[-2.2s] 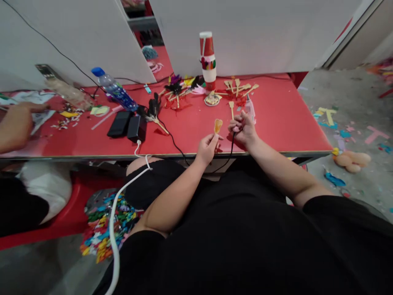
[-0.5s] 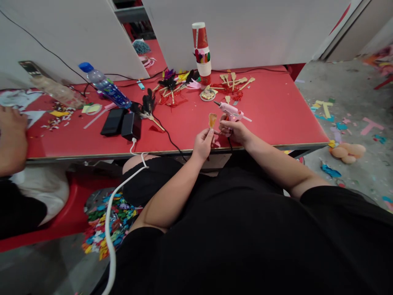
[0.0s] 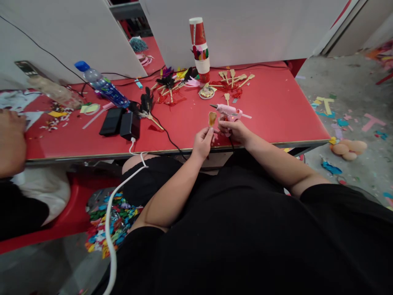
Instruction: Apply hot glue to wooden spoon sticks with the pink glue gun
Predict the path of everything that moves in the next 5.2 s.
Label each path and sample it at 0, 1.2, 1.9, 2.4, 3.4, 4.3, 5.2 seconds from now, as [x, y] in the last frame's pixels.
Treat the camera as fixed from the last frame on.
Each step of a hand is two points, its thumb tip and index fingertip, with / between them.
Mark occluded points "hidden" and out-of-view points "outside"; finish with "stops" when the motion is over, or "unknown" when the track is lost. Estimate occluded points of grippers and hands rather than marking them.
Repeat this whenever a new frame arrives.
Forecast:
pink glue gun: [228, 111] [225, 111] [225, 110] [225, 113] [222, 117] stops
left hand: [215, 124]/[217, 134] [216, 124]/[217, 134] [217, 127]/[218, 135] [209, 123]/[212, 133] [206, 124]/[209, 135] stops
right hand: [217, 122]/[224, 123] [216, 122]/[221, 120] [217, 122]/[222, 121] [219, 120]/[223, 123] [210, 121]/[219, 125] [210, 122]/[216, 120] [211, 121]/[216, 119]

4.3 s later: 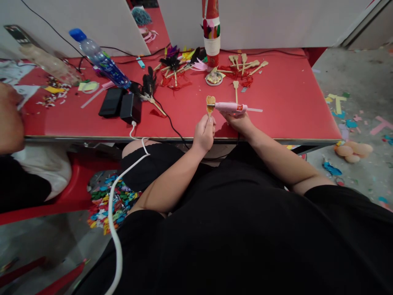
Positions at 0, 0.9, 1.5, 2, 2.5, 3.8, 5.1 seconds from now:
right hand: [216, 111]/[223, 110] [217, 109]/[223, 108] [222, 112]/[226, 109] [220, 113]/[226, 114] [218, 111]/[232, 115] [214, 106]/[226, 109] [218, 105]/[229, 109]

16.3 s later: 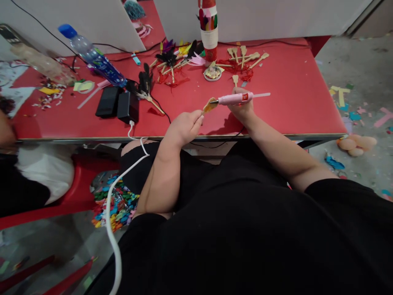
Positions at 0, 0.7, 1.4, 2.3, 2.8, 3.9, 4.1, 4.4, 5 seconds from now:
pink glue gun: [235, 99] [234, 101] [239, 99] [239, 88] [235, 91] [230, 93] [230, 93] [229, 94] [228, 97]
wooden spoon stick: [205, 111] [204, 118] [204, 112] [202, 106] [198, 103] [188, 101] [184, 102] [183, 113] [189, 116]
left hand: [203, 118]/[200, 125] [204, 124]/[196, 132] [202, 119]/[203, 126] [206, 108]/[208, 108] [202, 104]/[203, 99] [199, 96]/[193, 101] [192, 97]/[190, 104] [187, 98]/[190, 102] [182, 87]/[195, 98]
right hand: [216, 99]/[233, 98] [215, 105]/[231, 103] [216, 101]/[232, 99] [228, 101]/[235, 101] [224, 103]/[233, 102] [221, 106]/[229, 103] [220, 103]/[229, 104] [219, 106]/[228, 104] [219, 108]/[228, 107]

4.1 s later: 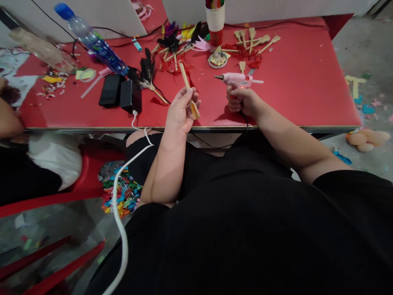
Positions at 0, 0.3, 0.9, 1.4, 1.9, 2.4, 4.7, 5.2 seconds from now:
pink glue gun: [236, 80] [236, 82] [235, 84] [226, 100] [218, 104] [212, 108] stops
wooden spoon stick: [189, 90] [187, 102] [193, 106] [188, 110] [187, 112] [189, 117] stops
left hand: [196, 84]/[194, 92] [192, 86]/[194, 90] [186, 73]/[199, 86] [173, 78]/[175, 83] [163, 74]/[168, 90] [163, 78]/[171, 91] [149, 67]/[166, 92] [164, 73]/[169, 92]
right hand: [225, 92]/[235, 92] [225, 95]/[234, 93] [225, 97]/[234, 96] [221, 116]/[222, 109] [213, 118]/[218, 115] [206, 123]/[210, 119] [209, 126]/[213, 120] [207, 122]/[210, 120]

